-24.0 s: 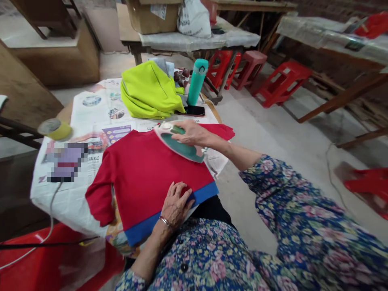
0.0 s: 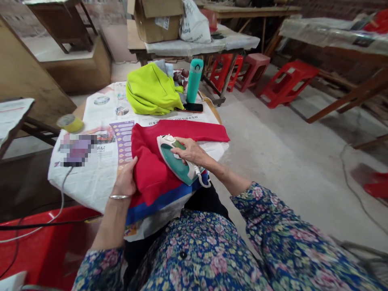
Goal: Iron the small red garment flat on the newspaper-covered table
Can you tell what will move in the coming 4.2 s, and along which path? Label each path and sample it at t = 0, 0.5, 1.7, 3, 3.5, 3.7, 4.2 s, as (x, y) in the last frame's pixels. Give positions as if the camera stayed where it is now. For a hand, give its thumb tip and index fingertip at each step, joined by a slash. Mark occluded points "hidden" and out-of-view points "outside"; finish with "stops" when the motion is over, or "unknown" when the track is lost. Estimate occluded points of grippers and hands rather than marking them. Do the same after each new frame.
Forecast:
white and teal iron: (178, 159) (173, 161) (151, 191) (186, 160) (176, 158) (176, 168) (202, 157)
small red sweatshirt with blue hem: (159, 166) (148, 166) (148, 166) (158, 155) (160, 139) stops
left hand: (139, 157)/(141, 160) (145, 189)/(145, 185) (110, 192)/(114, 191) (139, 126)/(137, 129) (144, 136)/(149, 131) (146, 156)/(148, 148) (155, 175)/(152, 161)
right hand: (169, 150)/(167, 148) (166, 158)/(158, 147) (144, 195)/(132, 190) (182, 158)/(174, 146) (170, 158)/(161, 145) (170, 168)/(161, 154) (196, 154)/(190, 140)

